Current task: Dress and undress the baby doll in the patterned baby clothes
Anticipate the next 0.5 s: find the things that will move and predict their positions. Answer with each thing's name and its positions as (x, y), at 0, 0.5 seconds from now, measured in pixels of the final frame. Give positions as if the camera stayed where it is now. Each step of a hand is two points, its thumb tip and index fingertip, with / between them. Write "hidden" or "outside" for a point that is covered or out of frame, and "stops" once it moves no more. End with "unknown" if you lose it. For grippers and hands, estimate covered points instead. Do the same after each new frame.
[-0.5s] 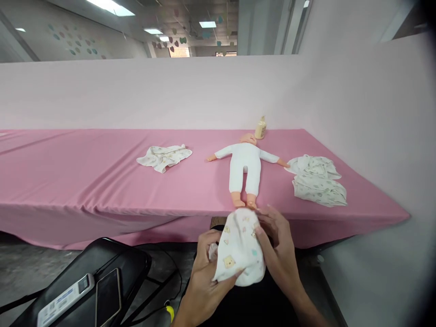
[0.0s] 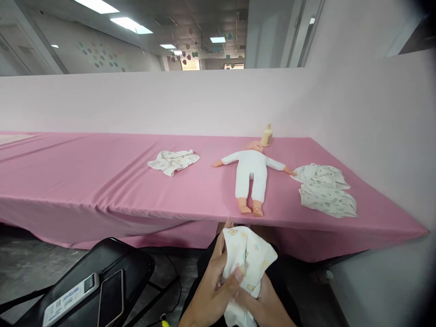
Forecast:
white baby pants with yellow animal print: (245, 268) (238, 260)
left hand: (241, 270)/(245, 245) (231, 243)/(224, 224)
right hand: (234, 291)/(231, 262) (241, 264)/(240, 244)

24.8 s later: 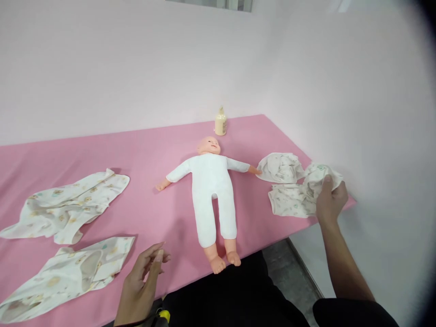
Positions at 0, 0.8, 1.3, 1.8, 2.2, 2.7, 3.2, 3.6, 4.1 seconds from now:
white baby shirt with green print: (294, 171) (282, 168) (298, 144) (304, 116) (225, 166) (192, 182) (194, 159) (160, 167) (196, 152)
left hand: (163, 254)/(162, 245) (170, 257)/(168, 249) (159, 257)/(159, 248) (186, 235)/(188, 225) (222, 184)/(218, 153) (172, 150)/(165, 150) (122, 144)/(128, 157) (85, 147)/(115, 171) (165, 179)/(170, 152)
right hand: (328, 179)/(322, 181) (296, 174)/(305, 169) (321, 131)/(322, 127) (366, 67)/(377, 62) (244, 136)/(237, 99) (188, 194)/(210, 195) (220, 125)/(228, 136) (169, 212)/(177, 180) (170, 103)/(179, 118)

